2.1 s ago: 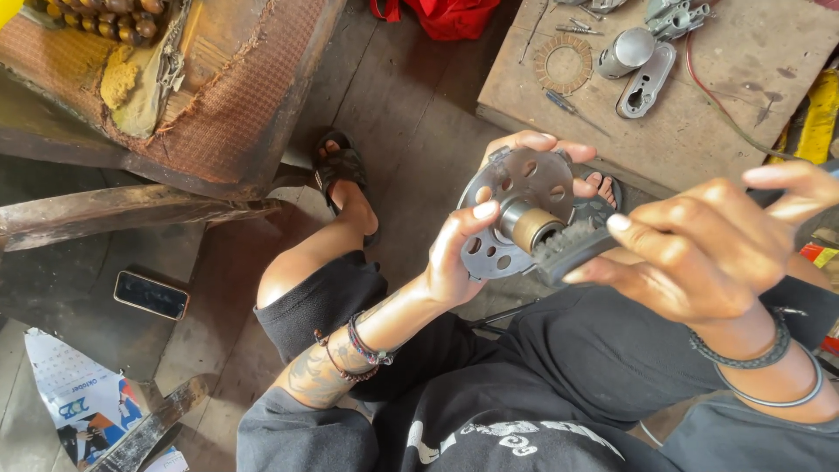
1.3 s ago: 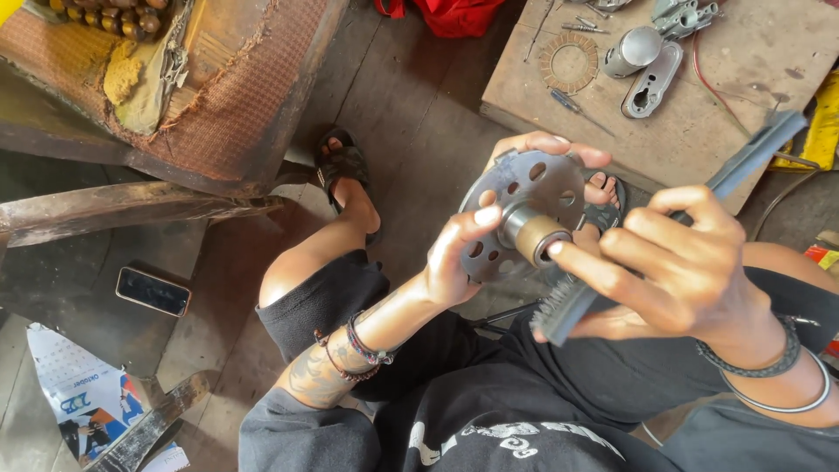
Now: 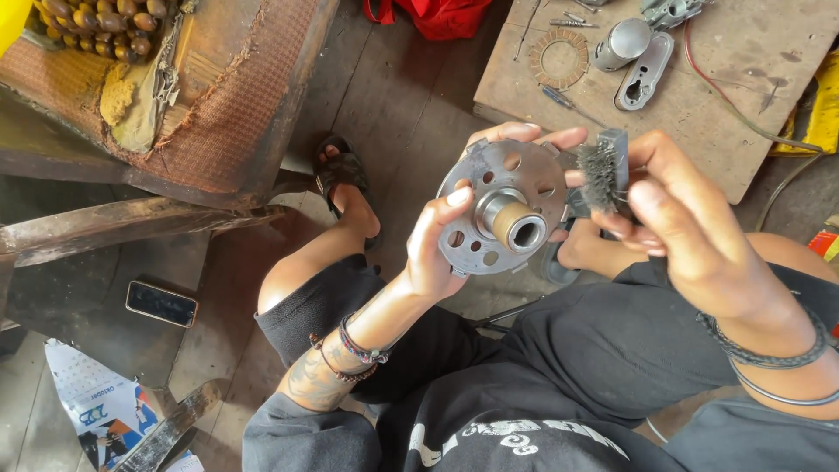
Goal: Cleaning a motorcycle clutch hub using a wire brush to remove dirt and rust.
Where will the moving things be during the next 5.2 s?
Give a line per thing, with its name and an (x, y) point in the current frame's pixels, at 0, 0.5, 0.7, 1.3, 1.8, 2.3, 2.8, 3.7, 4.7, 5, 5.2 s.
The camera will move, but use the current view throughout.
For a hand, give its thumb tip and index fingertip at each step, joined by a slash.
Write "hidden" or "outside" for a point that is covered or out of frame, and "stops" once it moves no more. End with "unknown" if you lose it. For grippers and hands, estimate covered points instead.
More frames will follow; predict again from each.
round metal clutch hub: (502, 210) (509, 218) (507, 217) (516, 229) (517, 230) (506, 217) (499, 218) (505, 217) (517, 215) stops
dark-handled wire brush: (613, 184) (609, 218) (626, 216) (634, 197) (633, 187) (626, 171) (612, 180) (604, 163) (619, 170) (623, 164) (580, 204)
left hand: (468, 195)/(531, 127) (462, 197)/(566, 143) (462, 198)/(556, 131) (475, 193)/(577, 158) (506, 214)/(571, 161) (503, 208)/(555, 153) (492, 207)/(548, 158) (493, 180)/(558, 152) (511, 187)/(550, 159) (509, 184)/(548, 156) (515, 188)/(549, 167)
right hand: (638, 188)/(594, 174) (574, 218)/(574, 202) (583, 222)/(587, 199) (574, 228)/(566, 202) (575, 206)/(566, 181) (570, 173)/(570, 180) (557, 183)/(552, 184) (547, 210)/(561, 188) (547, 212)/(560, 196) (552, 210)/(564, 191) (519, 253)/(523, 236)

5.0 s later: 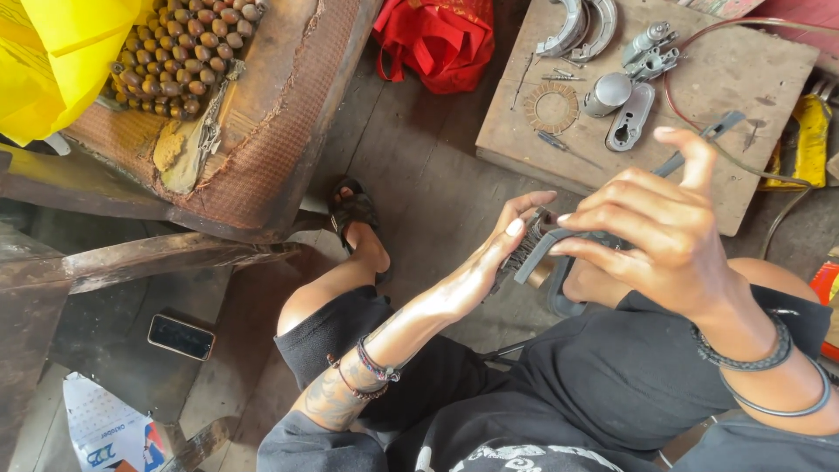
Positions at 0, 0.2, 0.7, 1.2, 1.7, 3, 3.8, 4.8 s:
round metal clutch hub: (522, 248) (520, 249) (517, 246) (517, 251) (514, 251) (520, 226) (481, 218) (492, 234)
dark-handled wire brush: (616, 203) (580, 239) (603, 211) (592, 226) (666, 175) (605, 197) (593, 146) (641, 174)
left hand: (514, 221)/(550, 195) (519, 224)/(552, 205) (511, 221)/(545, 207) (515, 223)/(547, 213) (498, 210)/(551, 198) (544, 242)/(537, 165) (523, 214)/(498, 142) (535, 232)/(517, 168)
right hand: (554, 245)/(564, 228) (525, 284)/(528, 268) (534, 258)/(548, 243) (532, 268)/(539, 258) (598, 181)/(637, 165) (540, 234)/(546, 203) (610, 165)/(587, 159) (585, 163)/(630, 185)

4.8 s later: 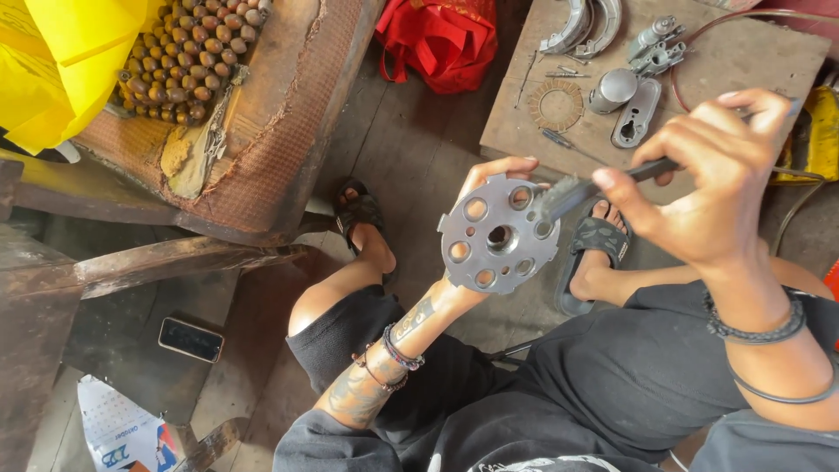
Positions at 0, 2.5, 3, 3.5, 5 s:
round metal clutch hub: (499, 235) (503, 244) (501, 242) (507, 243) (518, 250)
dark-handled wire brush: (652, 170) (679, 210) (677, 216) (656, 218) (607, 253)
left hand: (543, 232)/(524, 167) (553, 245)/(536, 176) (551, 240)/(534, 173) (551, 243)/(534, 177) (558, 249)/(549, 180)
right hand: (594, 161)/(640, 183) (596, 222)/(625, 237) (595, 232)/(623, 246) (593, 226)/(619, 241) (557, 254)/(583, 264)

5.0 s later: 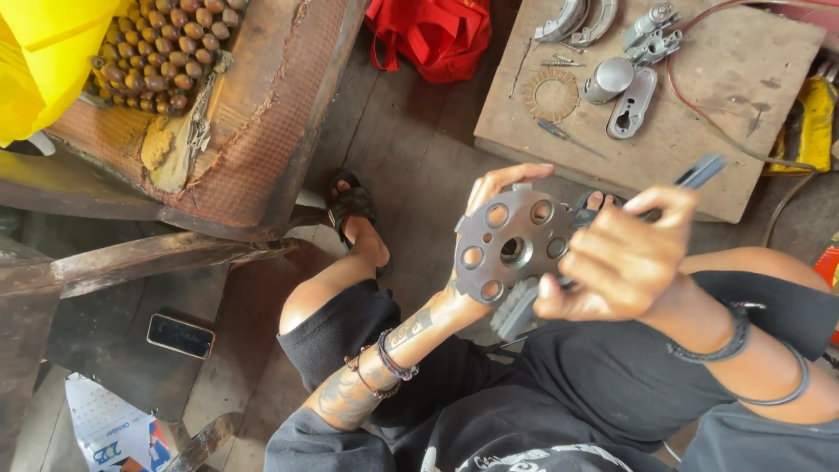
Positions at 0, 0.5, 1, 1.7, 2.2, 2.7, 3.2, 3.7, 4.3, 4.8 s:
round metal clutch hub: (513, 246) (510, 244) (511, 244) (510, 242) (516, 244) (522, 245) (523, 246) (529, 246) (539, 251) (534, 257)
dark-handled wire brush: (604, 249) (614, 234) (620, 225) (613, 228) (599, 240) (609, 228) (607, 230) (618, 218) (614, 225) (651, 183)
left hand: (554, 245)/(545, 174) (553, 243)/(541, 172) (553, 241)/(540, 172) (555, 243)/(540, 171) (555, 251)/(543, 173) (557, 248)/(537, 169) (557, 251)/(546, 175) (565, 259)/(557, 182) (559, 244)/(561, 198) (558, 257)/(562, 212)
right hand: (553, 250)/(579, 261) (552, 243)/(578, 252) (553, 236)/(584, 253) (546, 234)/(582, 246) (541, 238)/(573, 254) (543, 232)/(577, 245) (548, 233)/(579, 246) (550, 223)/(578, 243) (559, 212)/(587, 226) (585, 174)/(623, 202)

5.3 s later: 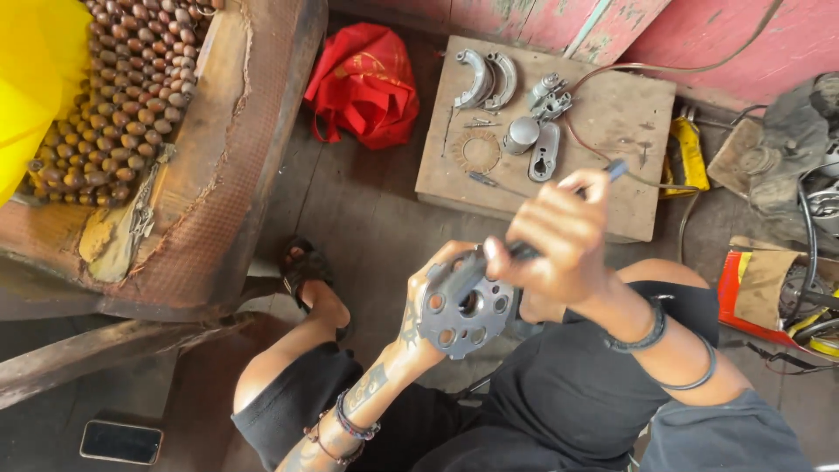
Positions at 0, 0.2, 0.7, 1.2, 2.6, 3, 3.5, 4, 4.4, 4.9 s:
round metal clutch hub: (468, 303) (453, 294) (461, 297) (449, 293) (433, 270) (436, 272) (424, 269) (424, 281) (428, 277) (436, 279)
dark-handled wire brush: (527, 241) (495, 290) (512, 255) (499, 281) (540, 254) (528, 250) (517, 260) (534, 248) (553, 229) (556, 230)
left hand: (490, 280)/(492, 257) (480, 277)/(489, 254) (483, 271)/(490, 262) (493, 273)/(487, 255) (466, 279)/(451, 236) (475, 275)/(462, 230) (478, 271)/(466, 224) (482, 282)/(476, 234) (479, 282)/(472, 234) (476, 281)/(468, 232)
right hand: (478, 242)/(517, 253) (455, 284)/(493, 290) (464, 263)/(499, 270) (460, 272)/(496, 280) (501, 253)/(528, 270) (481, 256)/(522, 265) (472, 269)/(510, 271) (486, 254)/(523, 260) (506, 224)/(546, 235) (522, 226)/(550, 245)

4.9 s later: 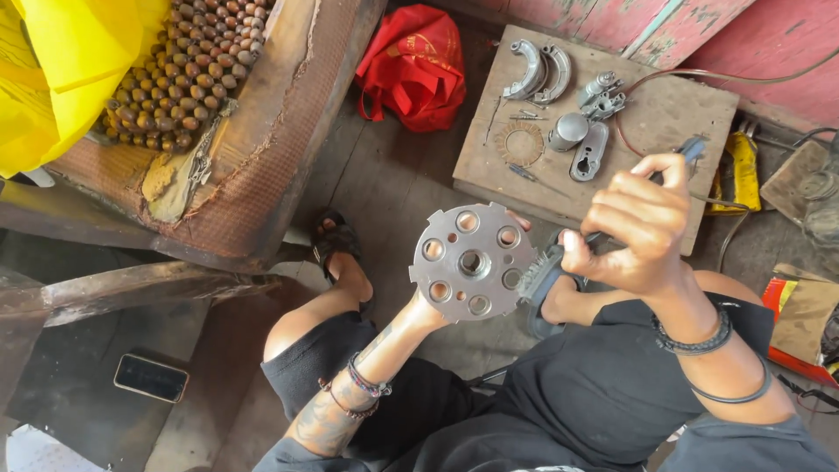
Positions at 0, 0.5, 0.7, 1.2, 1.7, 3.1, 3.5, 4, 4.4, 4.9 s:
round metal clutch hub: (472, 262) (477, 267) (475, 265) (500, 284) (490, 287) stops
dark-handled wire brush: (606, 227) (607, 215) (583, 238) (627, 210) (577, 246) (613, 212) (589, 234) (614, 218) (617, 217) (603, 224)
left hand: (512, 270)/(513, 218) (518, 275)/(521, 224) (519, 272)/(523, 220) (520, 290)/(509, 233) (516, 297)/(520, 256) (515, 306)/(518, 249) (517, 301)/(517, 248) (514, 302)/(522, 252) (514, 306)/(519, 252) (515, 303)/(524, 256)
right hand: (570, 219)/(596, 241) (561, 210)/(588, 239) (540, 229)/(568, 250) (577, 198)/(610, 229) (541, 240)/(563, 256) (569, 211)/(584, 235) (551, 229)/(566, 253) (572, 211)/(589, 240) (572, 213)/(590, 242) (562, 215)/(583, 241)

